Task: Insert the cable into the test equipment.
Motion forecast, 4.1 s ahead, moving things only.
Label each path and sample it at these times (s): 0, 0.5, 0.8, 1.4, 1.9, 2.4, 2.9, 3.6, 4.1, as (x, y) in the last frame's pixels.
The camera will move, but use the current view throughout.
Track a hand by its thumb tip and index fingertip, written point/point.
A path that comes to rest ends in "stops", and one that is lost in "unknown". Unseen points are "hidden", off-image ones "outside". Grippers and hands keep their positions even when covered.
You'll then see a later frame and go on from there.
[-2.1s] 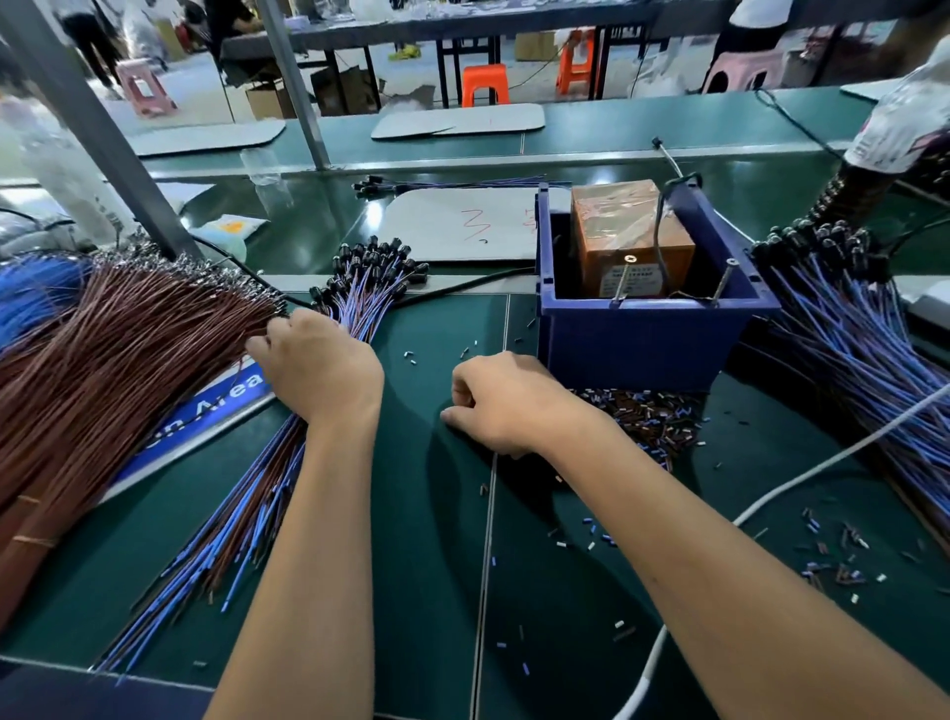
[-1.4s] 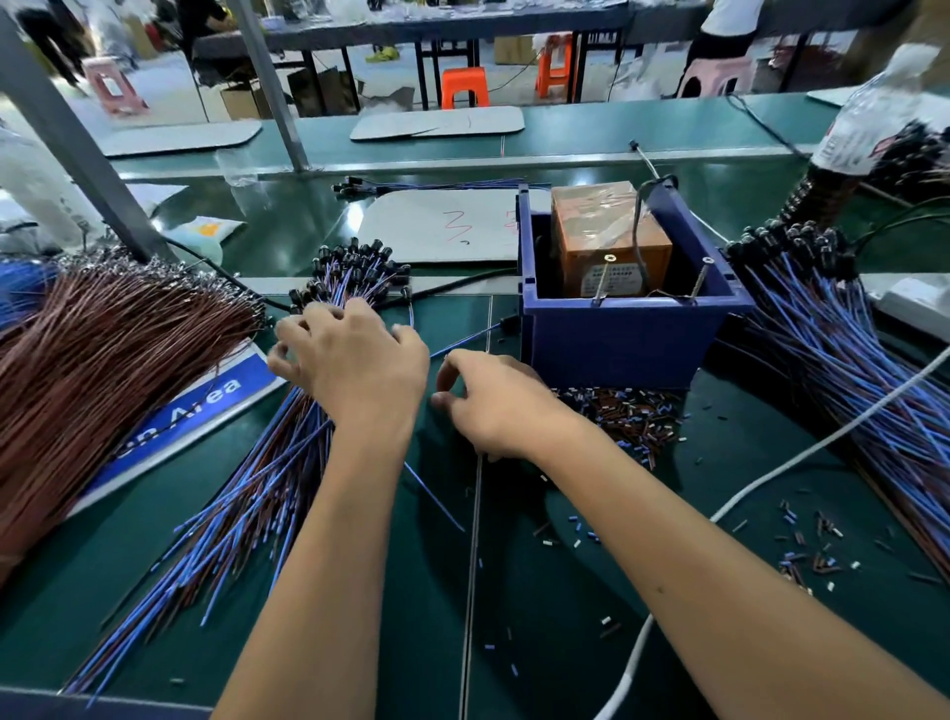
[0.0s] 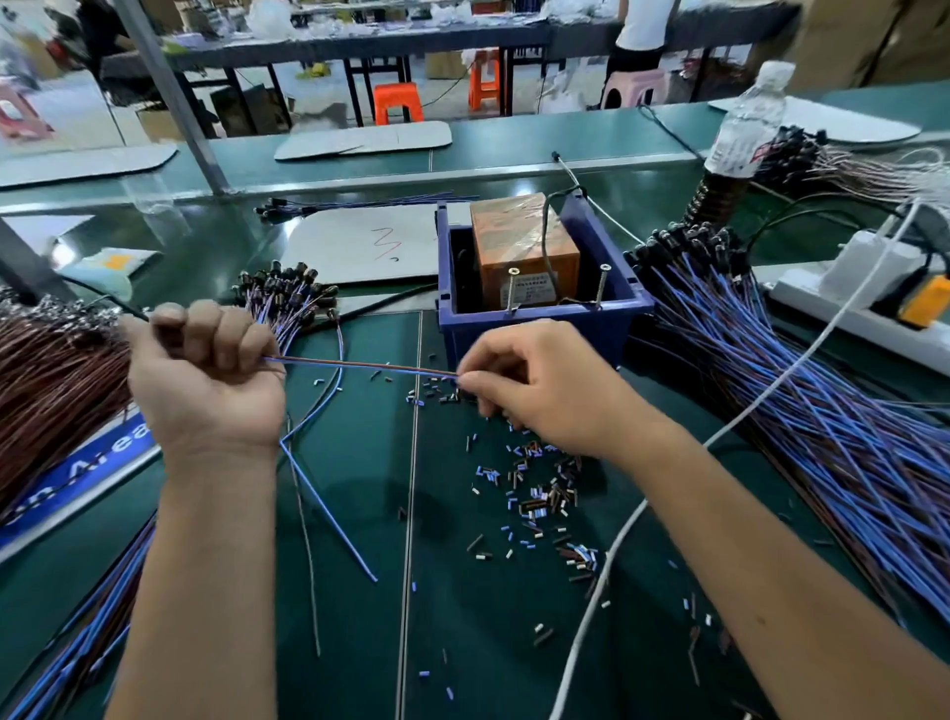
blue and brown cable with indicator lamp: (319, 362) (542, 365) (523, 388) (472, 347) (494, 366) (495, 416) (511, 413) (514, 422) (549, 426)
left hand: (143, 308)/(177, 327) (549, 366)/(560, 340) (530, 387)/(537, 388) (498, 350)/(507, 367) (522, 360)/(527, 379) (468, 327)/(467, 327) (476, 319)/(487, 317) (484, 320)/(498, 316) (515, 302)/(527, 303)
right hand: (465, 378)/(466, 391) (542, 379)/(538, 384) (545, 369)/(557, 376) (593, 326)/(592, 344) (539, 364)/(541, 362) (637, 310)/(629, 306) (629, 298)/(619, 293) (626, 303)/(616, 300) (654, 309)/(639, 302)

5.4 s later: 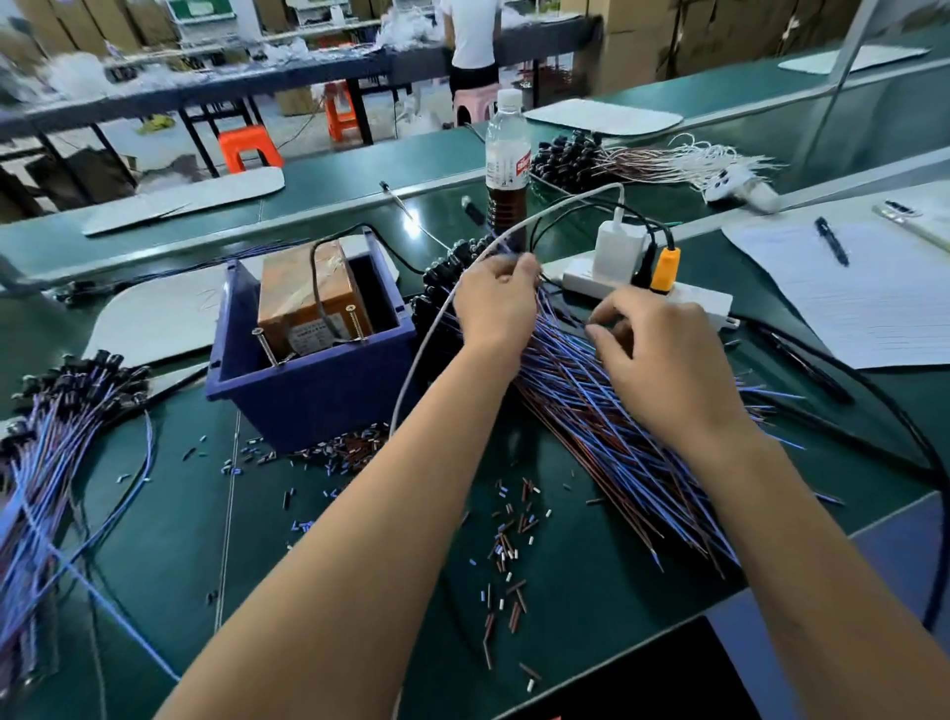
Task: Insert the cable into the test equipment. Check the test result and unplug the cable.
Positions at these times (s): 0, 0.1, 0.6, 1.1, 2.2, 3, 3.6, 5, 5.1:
blue and brown cable with indicator lamp: hidden hidden hidden hidden (96, 479) (347, 401) (325, 403) (308, 404) (311, 402)
left hand: (526, 259)/(540, 282) (525, 284)/(511, 322) (402, 400)/(385, 450) (140, 462)/(98, 467) outside (330, 398)/(324, 424) (310, 397)/(310, 412) (313, 395)/(320, 421) (317, 395)/(323, 421)
right hand: (591, 325)/(593, 326) (577, 346)/(586, 352) (418, 402)/(413, 396) (166, 552)/(174, 537) (230, 481)/(233, 494) (344, 404)/(349, 402) (356, 383)/(363, 410) (334, 403)/(331, 408) (340, 394)/(336, 398)

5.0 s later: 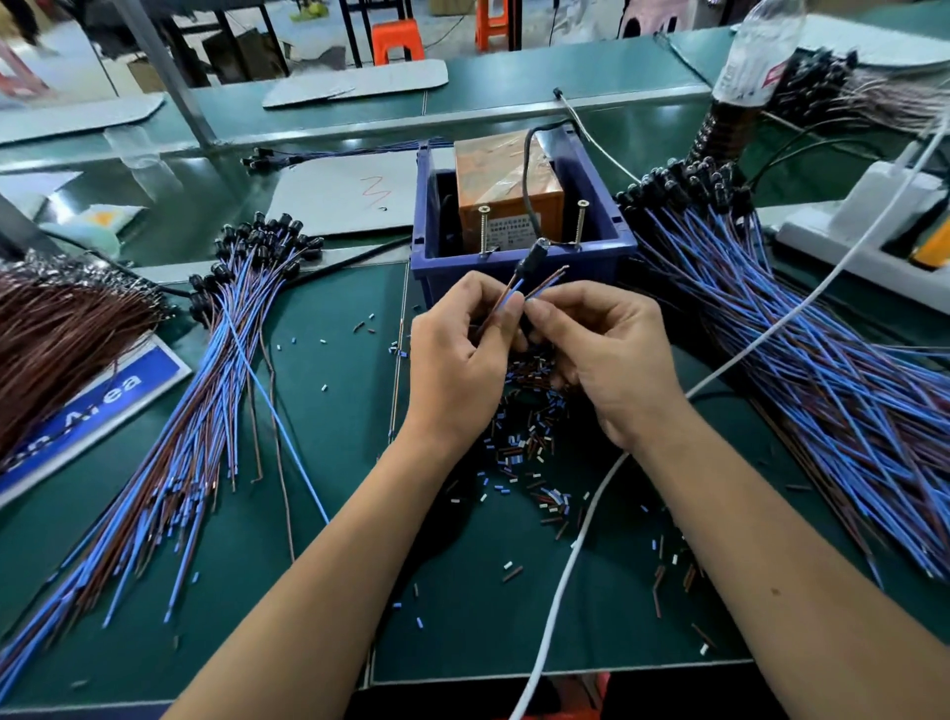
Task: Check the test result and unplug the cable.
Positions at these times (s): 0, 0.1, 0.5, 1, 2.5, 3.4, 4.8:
blue and brown cable with indicator lamp: (505, 301) (510, 300) (514, 338) (496, 379) (493, 389) (491, 389) (604, 255)
left hand: (509, 294)/(514, 322) (516, 295)/(516, 323) (494, 285)/(496, 304) (447, 270)/(458, 271) (450, 273)/(473, 282) (445, 278)/(466, 288) (581, 99)/(650, 124)
right hand: (529, 308)/(529, 311) (539, 299)/(540, 302) (566, 277)/(564, 287) (638, 249)/(625, 240) (609, 252)/(601, 232) (614, 252)/(604, 232) unknown

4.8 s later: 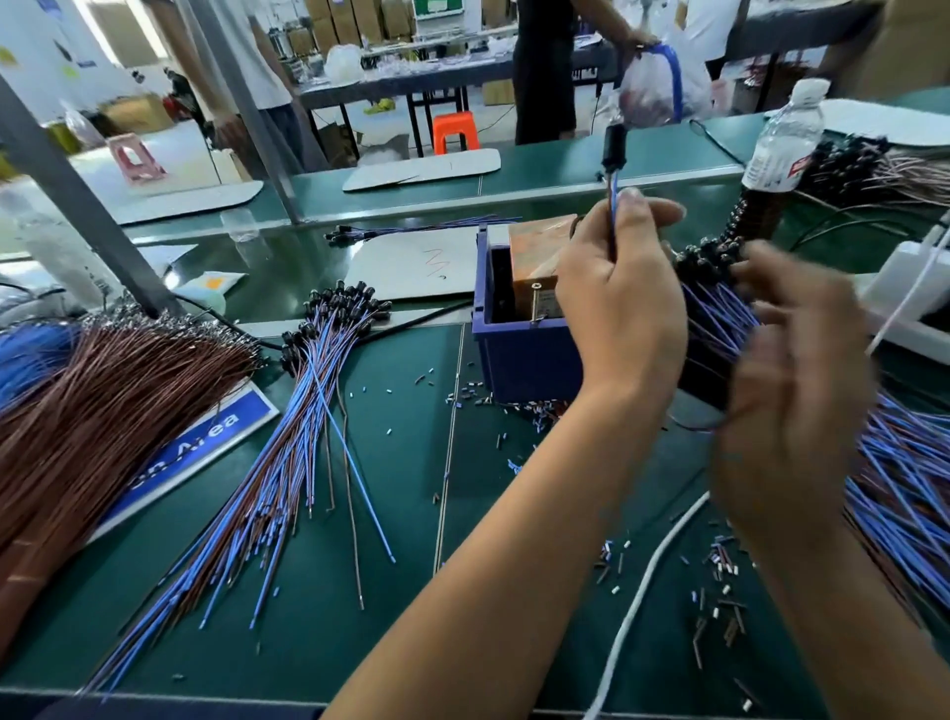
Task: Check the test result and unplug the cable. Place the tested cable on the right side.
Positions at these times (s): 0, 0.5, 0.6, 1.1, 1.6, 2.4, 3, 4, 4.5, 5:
blue and brown cable with indicator lamp: (638, 327) (821, 240) (868, 218) outside (806, 344) hidden hidden hidden hidden hidden
blue and brown cable with indicator lamp: hidden hidden hidden hidden hidden hidden hidden (366, 290) (369, 331) (430, 361)

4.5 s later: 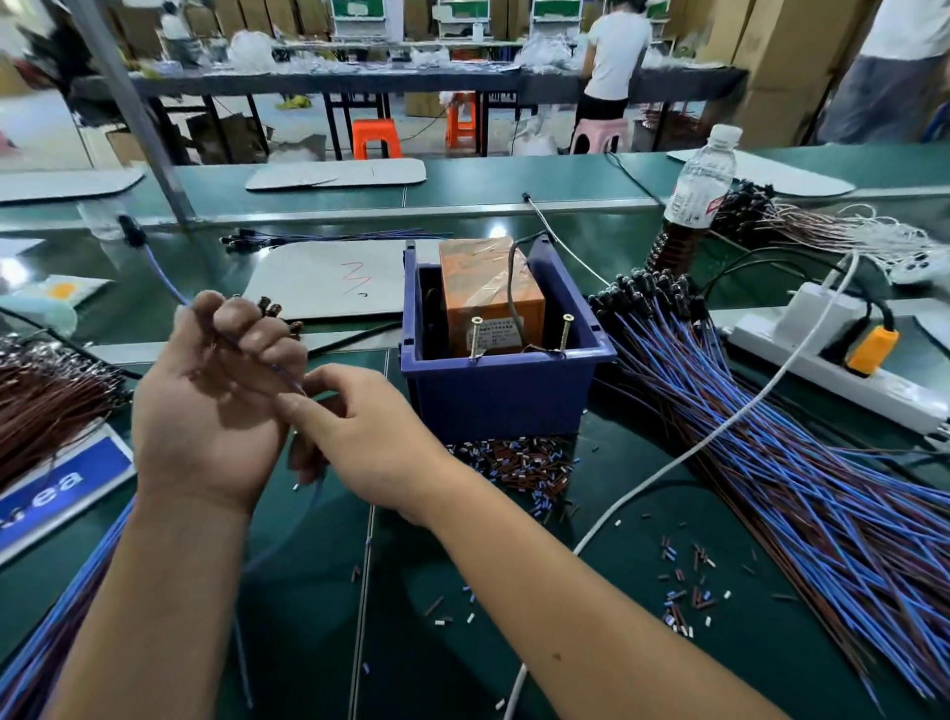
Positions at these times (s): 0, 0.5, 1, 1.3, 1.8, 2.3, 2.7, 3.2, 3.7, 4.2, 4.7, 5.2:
blue and brown cable with indicator lamp: (267, 368) (349, 406) (478, 425) (474, 416) (456, 432) (440, 415) (476, 417) (464, 467) (469, 476) (470, 481) (469, 484) (656, 488)
left hand: (206, 297)/(219, 305) (200, 307)/(258, 347) (499, 408)/(497, 409) (468, 414)/(461, 423) (455, 434)/(479, 420) (465, 401)/(460, 425) (494, 402)/(498, 420) (440, 372)/(442, 366) (446, 377)/(455, 359) (446, 376)/(455, 359) (439, 373)/(451, 359) (701, 345)/(731, 352)
right hand: (294, 398)/(295, 412) (509, 405)/(513, 410) (495, 420)/(499, 423) (523, 408)/(526, 419) (516, 408)/(521, 425) (551, 382)/(551, 407) (505, 410)/(496, 405) (573, 363)/(567, 376) (599, 354)/(590, 339) (593, 352)/(584, 336) (593, 356)/(584, 341) (820, 345)/(814, 334)

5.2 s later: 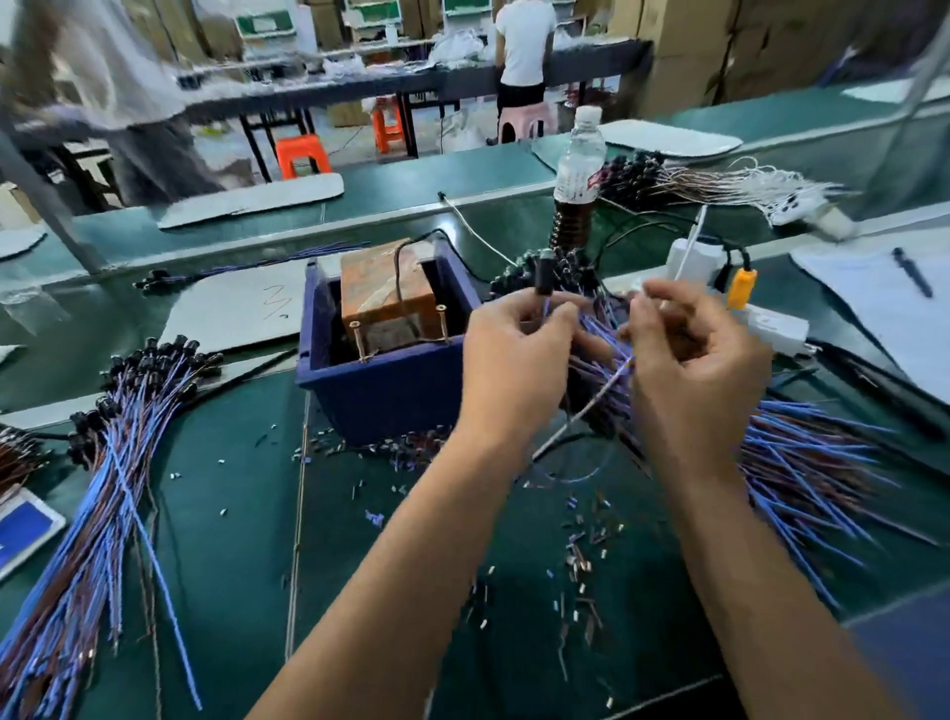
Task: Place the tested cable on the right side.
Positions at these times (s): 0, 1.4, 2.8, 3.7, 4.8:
left hand: (561, 312)/(585, 314) (604, 316)/(582, 361) (100, 438)/(67, 465) (99, 465)/(105, 449) (70, 350)/(74, 354)
right hand: (650, 296)/(643, 287) (627, 354)/(635, 333) (203, 530)/(217, 521) (214, 524)/(220, 524) (217, 516)/(220, 522)

